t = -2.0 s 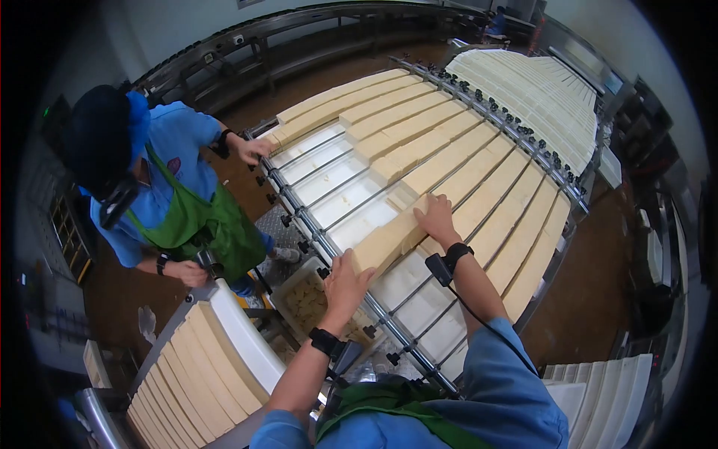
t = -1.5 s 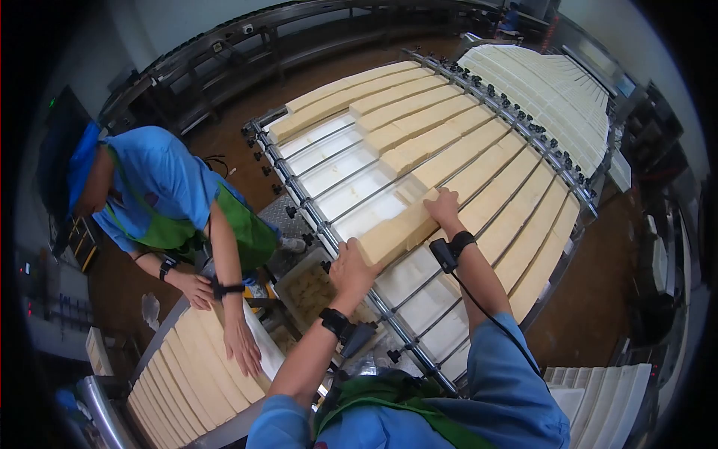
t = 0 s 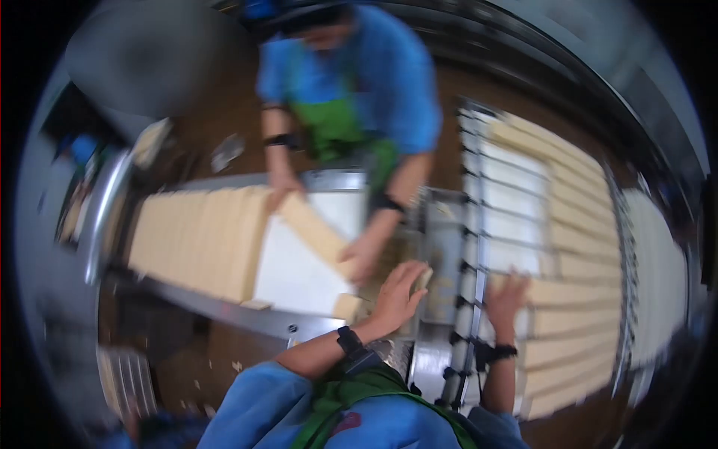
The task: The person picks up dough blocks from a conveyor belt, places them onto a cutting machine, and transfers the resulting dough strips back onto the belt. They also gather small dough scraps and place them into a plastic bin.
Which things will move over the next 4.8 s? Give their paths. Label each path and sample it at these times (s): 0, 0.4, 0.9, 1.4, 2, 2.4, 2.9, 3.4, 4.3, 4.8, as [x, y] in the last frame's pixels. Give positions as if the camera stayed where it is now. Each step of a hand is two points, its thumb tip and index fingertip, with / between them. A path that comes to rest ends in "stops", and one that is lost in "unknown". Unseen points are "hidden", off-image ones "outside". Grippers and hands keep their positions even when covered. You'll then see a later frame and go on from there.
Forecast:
long pale dough block: [247, 244] [247, 244] [268, 249] [298, 249] [399, 251] [509, 254] [513, 256] [531, 256] stops
small dough scrap: [423, 278] [258, 304] [258, 304] hidden hidden hidden hidden hidden hidden hidden
left hand: [422, 287]/[424, 266] [247, 300]/[225, 294] [258, 295]/[234, 283] [276, 289]/[253, 275] [350, 276]/[337, 249] [479, 262]/[490, 229] [496, 249]/[492, 218] [488, 242]/[487, 235] [258, 299]/[233, 293] [264, 292]/[238, 283]
right hand: [491, 285]/[514, 269] [382, 246]/[382, 233] [264, 207]/[267, 193] [303, 209]/[315, 196] [439, 243]/[464, 230] [544, 249]/[554, 252] [540, 251]/[556, 256] [492, 247]/[512, 234] [290, 217]/[290, 200] [255, 214]/[260, 201]

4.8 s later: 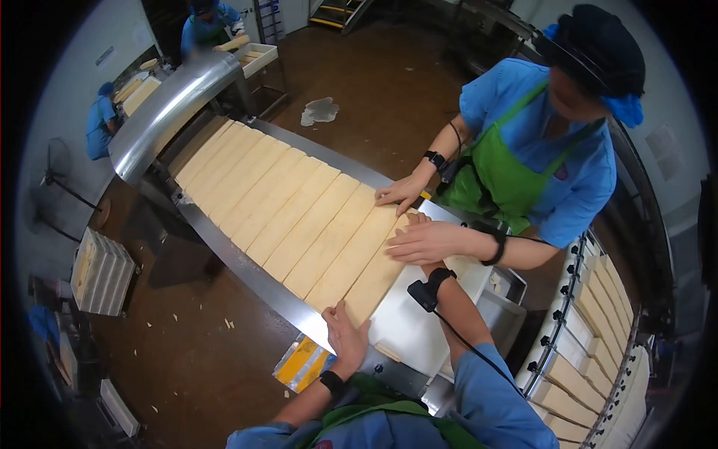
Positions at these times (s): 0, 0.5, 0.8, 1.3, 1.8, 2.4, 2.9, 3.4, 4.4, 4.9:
long pale dough block: [379, 273] [426, 304] [499, 355] [530, 416] [550, 428] [540, 421] [553, 426] [551, 424] [535, 418] [546, 424]
small rounded dough scrap: hidden hidden hidden hidden hidden hidden hidden [488, 401] [518, 406] [518, 385]
left hand: [368, 323]/[342, 302] [386, 334]/[379, 300] [442, 355]/[457, 331] [520, 427]/[541, 406] [531, 416]/[548, 410] [499, 412]/[514, 400] [494, 413]/[508, 400] [485, 398]/[508, 384] [524, 398]/[534, 388] [515, 384]/[531, 366]
right hand: [390, 233]/[396, 219] [460, 286]/[473, 281] [529, 360]/[544, 357] [542, 413]/[544, 415] [527, 420]/[542, 416] [520, 415]/[540, 418] [515, 412]/[543, 412] [539, 390]/[564, 387] [560, 394]/[570, 397] [557, 370]/[570, 357]

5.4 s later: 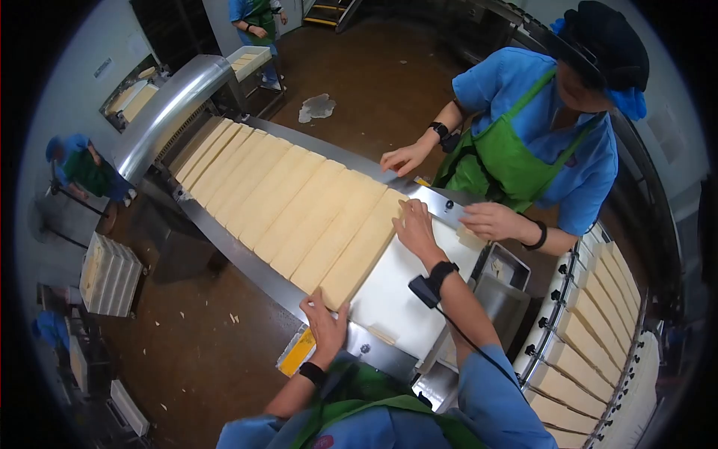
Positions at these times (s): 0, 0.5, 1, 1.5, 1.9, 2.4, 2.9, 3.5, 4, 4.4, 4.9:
long pale dough block: [365, 248] [370, 259] [428, 295] [525, 434] [527, 441] [539, 445] [534, 442] [549, 442] stops
short dough chunk: hidden hidden hidden hidden hidden hidden hidden [507, 427] [535, 399] stops
left hand: [342, 306]/[316, 289] [359, 307]/[333, 283] [370, 314]/[368, 281] [485, 434]/[518, 414] [512, 437]/[527, 421] [505, 428]/[527, 425] [460, 379]/[482, 361] [445, 388]/[467, 372] [433, 384]/[452, 368] [432, 382]/[452, 366] [429, 377]/[448, 363]
right hand: [395, 220]/[400, 203] [391, 215]/[394, 203] [457, 280]/[477, 281] [544, 437]/[550, 440] [540, 434]/[549, 438] [498, 431]/[523, 427] [495, 431]/[521, 433] [497, 429]/[519, 429] [527, 401]/[545, 399] stops

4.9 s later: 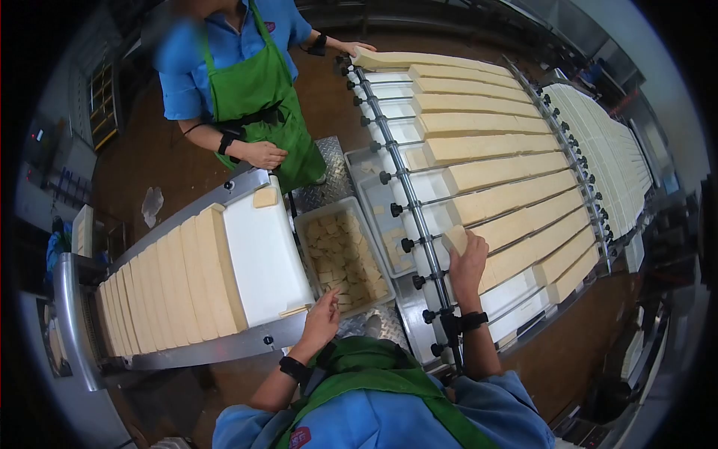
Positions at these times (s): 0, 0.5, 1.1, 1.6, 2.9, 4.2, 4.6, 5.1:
long pale dough block: [224, 269] [224, 269] [224, 269] [220, 276] [465, 282] [521, 292] stops
left hand: [335, 313]/[337, 289] [329, 311]/[331, 298] [251, 317]/[223, 319] [259, 315]/[228, 317] [401, 313]/[403, 277] [370, 289]/[356, 263] [250, 324]/[222, 325] [255, 314]/[225, 314]
right hand: [451, 251]/[465, 231] [454, 248]/[478, 224] [237, 233]/[229, 216] [217, 229]/[220, 212] [508, 263]/[528, 259] [457, 283]/[468, 256] [226, 235]/[219, 218] [219, 225]/[220, 208]

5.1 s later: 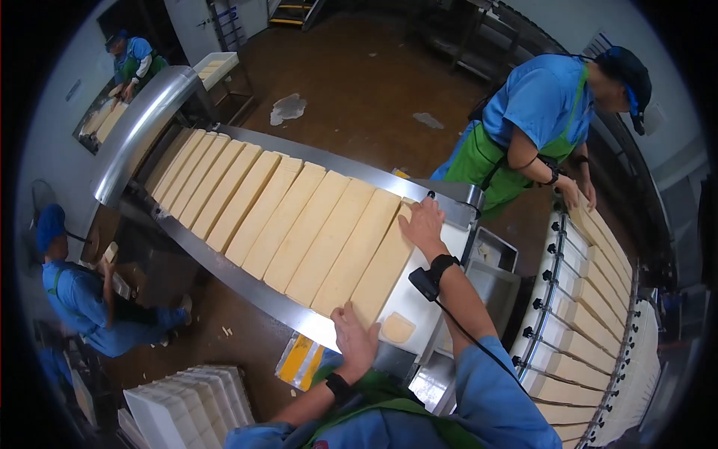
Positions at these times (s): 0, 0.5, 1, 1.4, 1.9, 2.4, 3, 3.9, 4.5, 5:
long pale dough block: [384, 269] [423, 281] [545, 406] outside outside stops
long pale dough block: [357, 254] [357, 254] [357, 254] [357, 254] [357, 254] [357, 254] [357, 254] [394, 270] [422, 278] [520, 319]
left hand: [378, 325]/[351, 302] [399, 325]/[376, 290] [497, 402]/[527, 382] outside outside outside [439, 358]/[443, 342] [382, 336]/[357, 307] [395, 328]/[375, 295] [464, 329]/[475, 305]
right hand: [402, 220]/[414, 207] [456, 247]/[467, 242] [563, 413]/[567, 414] outside outside outside outside/[531, 443] [413, 222]/[424, 209] [451, 246]/[464, 243] [551, 318]/[567, 314]

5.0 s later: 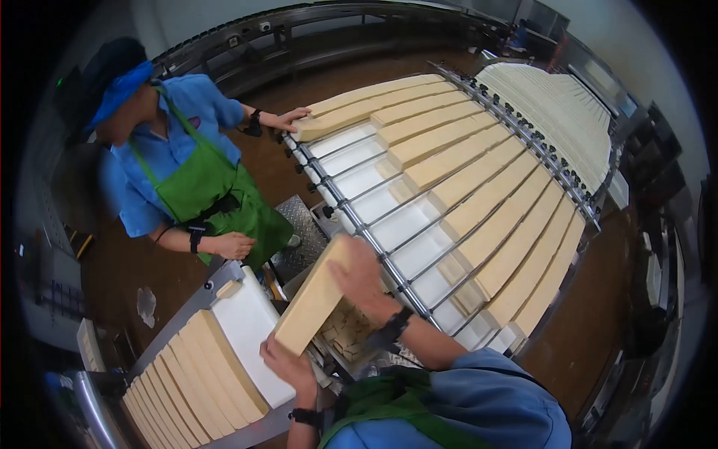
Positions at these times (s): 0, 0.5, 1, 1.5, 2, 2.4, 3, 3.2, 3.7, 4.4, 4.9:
long pale dough block: [314, 295] [382, 231] [398, 225] [399, 226] [391, 227] [395, 227] [415, 219] stops
wedge-shaped dough chunk: hidden hidden hidden hidden hidden hidden [348, 246] [405, 270] [501, 352] hidden hidden
left hand: [298, 346]/[271, 334] [351, 264]/[341, 226] [338, 250]/[328, 243] [326, 269]/[322, 250] [335, 256]/[344, 250] [337, 256]/[346, 251] [327, 262]/[337, 256] [354, 289]/[354, 271] [345, 330]/[355, 321] [307, 364]/[312, 355] [249, 426]/[244, 429]
right hand: [332, 263]/[343, 236] [408, 213]/[422, 200] [354, 260]/[372, 235] [352, 258]/[380, 224] [348, 262]/[375, 229] [348, 254]/[374, 231] [341, 264]/[363, 234] [393, 286]/[422, 252] [495, 366]/[518, 335] [498, 340]/[517, 312] [249, 373]/[226, 360]

